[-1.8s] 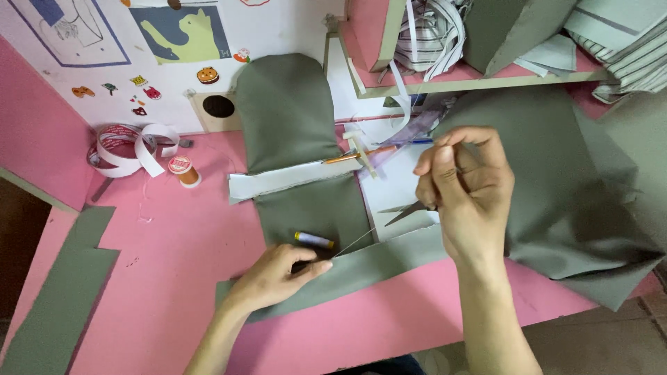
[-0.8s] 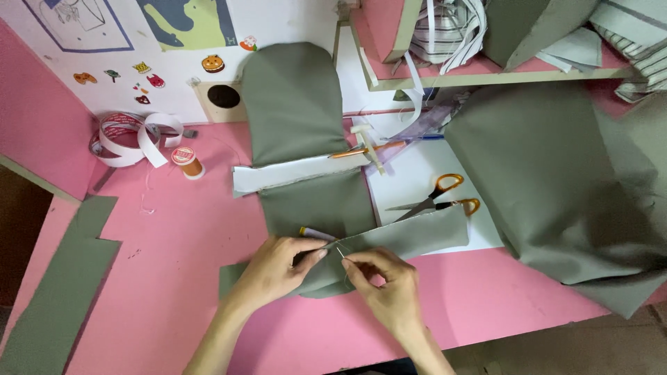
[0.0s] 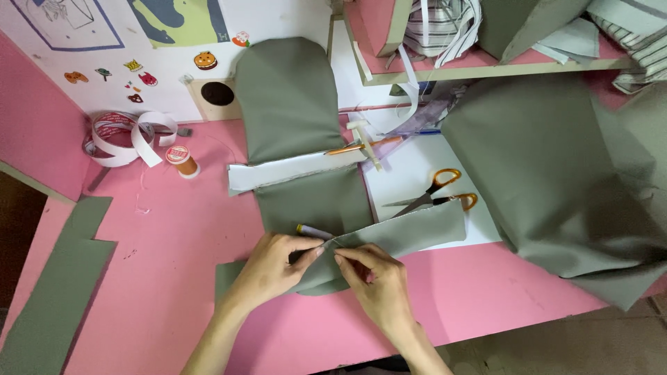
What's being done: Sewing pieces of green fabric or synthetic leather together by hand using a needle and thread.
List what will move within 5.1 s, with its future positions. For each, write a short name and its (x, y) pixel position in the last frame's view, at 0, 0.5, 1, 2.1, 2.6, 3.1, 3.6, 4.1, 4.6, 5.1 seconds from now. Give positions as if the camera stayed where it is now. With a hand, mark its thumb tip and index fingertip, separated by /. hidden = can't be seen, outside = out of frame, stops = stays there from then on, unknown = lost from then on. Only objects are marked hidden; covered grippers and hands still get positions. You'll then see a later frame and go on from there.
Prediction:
folded green leather strip: (344, 250) (344, 251) (343, 249) (344, 245) (347, 243) (347, 248) (344, 244) (352, 250) (350, 259) (357, 272)
sewing needle with thread: (335, 248) (333, 247) (335, 244) (334, 235) (332, 231) (338, 235) (334, 228) (339, 235) (337, 234) (381, 152)
left hand: (319, 248)/(299, 261) (319, 249)/(324, 251) (303, 255)/(327, 240) (321, 247)/(336, 231) (323, 242)/(333, 232) (323, 248)/(335, 235) (321, 243)/(331, 232) (328, 246)/(336, 237) (330, 251)/(337, 249) (336, 265)/(341, 259)
right hand: (339, 261)/(335, 252) (339, 260)/(335, 252) (342, 257)/(336, 256) (344, 273)/(345, 278) (340, 303)/(343, 302) (345, 244)/(341, 247) (370, 223)/(372, 234) (378, 220)/(370, 214) (338, 223)/(339, 225) (380, 143)/(381, 154)

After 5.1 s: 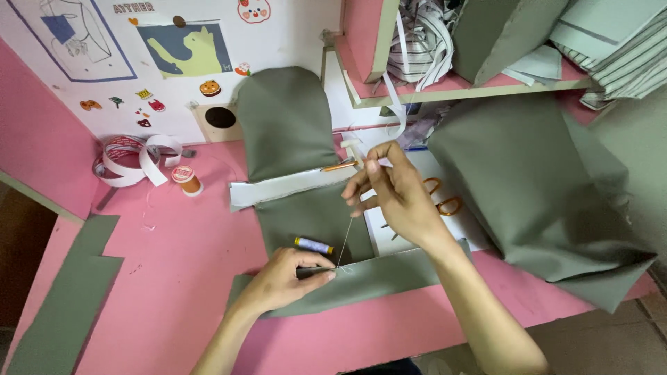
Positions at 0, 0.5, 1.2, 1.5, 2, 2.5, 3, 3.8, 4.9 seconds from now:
folded green leather strip: (352, 282) (352, 284) (345, 268) (343, 266) (341, 264) (342, 264) (342, 263) (344, 261) (344, 257)
sewing needle with thread: (369, 169) (369, 140) (424, 185) (330, 253) (327, 258) (328, 258) stops
left hand: (333, 275)/(337, 270) (334, 276)/(336, 279) (315, 264)/(318, 258) (322, 263)/(318, 259) (319, 258)/(317, 260) (319, 260)/(318, 258) (320, 258)/(321, 259) (321, 255)/(323, 258) (323, 254)/(329, 250)
right hand: (368, 162)/(369, 171) (371, 137)/(368, 145) (425, 190)/(419, 170) (336, 261)/(335, 263) (333, 266)/(333, 270) (333, 266)/(332, 268) (335, 267)/(332, 269) (335, 263)/(332, 267) (347, 276)/(351, 279)

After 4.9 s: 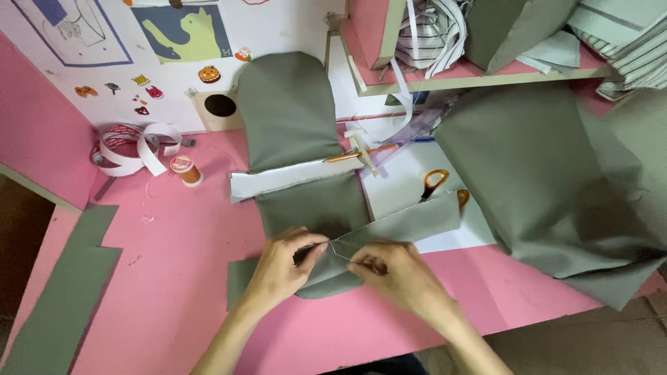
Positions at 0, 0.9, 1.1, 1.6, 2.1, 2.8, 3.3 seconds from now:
folded green leather strip: (345, 250) (343, 252) (345, 253) (350, 262) (356, 264) (362, 265) (363, 272)
sewing needle with thread: (332, 248) (329, 237) (332, 238) (347, 212) (406, 150) (223, 307) hidden
left hand: (324, 247)/(329, 243) (322, 243)/(327, 240) (326, 246)/(331, 242) (330, 256)/(335, 252) (332, 258)/(331, 266) (337, 260)/(329, 255) (347, 270)/(347, 267)
right hand: (348, 270)/(352, 273) (352, 247)/(355, 252) (355, 213)/(354, 209) (353, 205)/(349, 203) (406, 143)/(403, 155) (271, 319)/(227, 304) (220, 362)/(231, 371)

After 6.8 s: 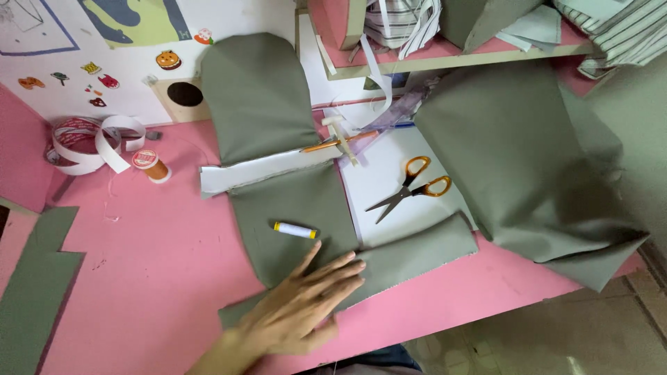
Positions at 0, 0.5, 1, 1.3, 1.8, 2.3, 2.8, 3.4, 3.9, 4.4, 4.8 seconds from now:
folded green leather strip: (360, 278) (354, 282) (348, 268) (345, 252) (338, 254) (341, 256) (351, 272) (347, 262) (347, 250) stops
sewing needle with thread: hidden hidden hidden (446, 290) (340, 271) (456, 214) (222, 196) (347, 190) (338, 252) (334, 250) (333, 249)
left hand: (338, 322)/(362, 283) (322, 330)/(334, 297) (327, 258)/(305, 271) (305, 254)/(297, 262) (306, 253)/(312, 243) (307, 254)/(313, 251) (317, 259)/(310, 266) (324, 258)/(325, 251) (320, 253)/(320, 248) stops

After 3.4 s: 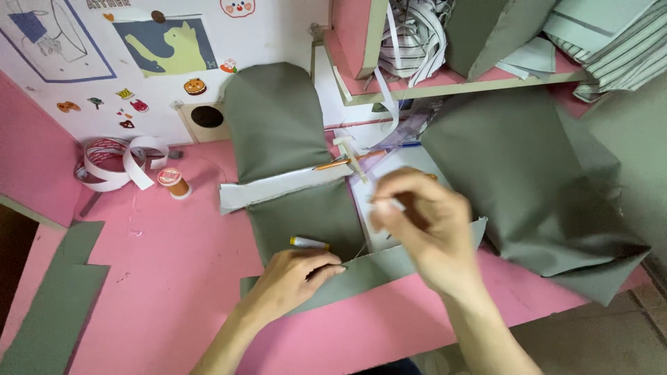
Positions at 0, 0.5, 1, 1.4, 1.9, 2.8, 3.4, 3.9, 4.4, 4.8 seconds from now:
folded green leather strip: (361, 274) (360, 263) (358, 261) (359, 261) (358, 260) (356, 257) (356, 269) (352, 266) (352, 272) (359, 272)
sewing needle with thread: (370, 204) (352, 265) (349, 262) (347, 262) (345, 262) (339, 249) (342, 255) (340, 251) (341, 243) (366, 182)
left hand: (339, 270)/(339, 264) (335, 265)/(334, 261) (335, 263)/(336, 261) (335, 263)/(336, 259) (312, 275)/(336, 261) (334, 259)/(340, 251) (336, 263)/(343, 257) (333, 259)/(339, 254) (335, 260)/(338, 254) (339, 273)/(342, 270)
right hand: (376, 206)/(376, 207) (361, 276)/(357, 269) (356, 272)/(352, 265) (355, 274)/(351, 263) (355, 272)/(350, 264) (362, 287)/(362, 283) (338, 231)/(342, 238) (361, 242)/(359, 234) (342, 232)/(345, 235) (364, 180)/(367, 186)

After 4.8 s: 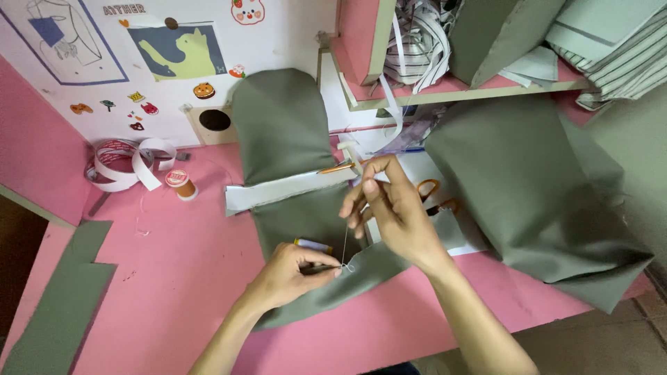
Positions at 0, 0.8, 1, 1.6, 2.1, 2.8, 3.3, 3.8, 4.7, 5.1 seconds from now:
folded green leather strip: (360, 274) (362, 274) (361, 270) (338, 245) (339, 254) (336, 246) (335, 241) (338, 223) (336, 247) (335, 251)
sewing needle with thread: (367, 183) (384, 159) (399, 143) (369, 226) (338, 234) (327, 244) (340, 229) (343, 221) (333, 246) (330, 243)
left hand: (340, 274)/(343, 272) (343, 272)/(341, 279) (338, 272)/(339, 271) (305, 247)/(316, 248) (316, 248)/(319, 250) (313, 240)/(316, 240) (257, 256)/(258, 242) (251, 232)/(255, 207) (314, 244)/(323, 243) (316, 245)/(322, 242)
right hand: (365, 182)/(368, 187) (386, 158)/(385, 163) (397, 141)/(398, 149) (375, 225)/(369, 199) (347, 236)/(344, 238) (334, 251)/(337, 250) (345, 238)/(346, 238) (349, 230)/(351, 230) (339, 253)/(343, 253) (334, 252)/(338, 256)

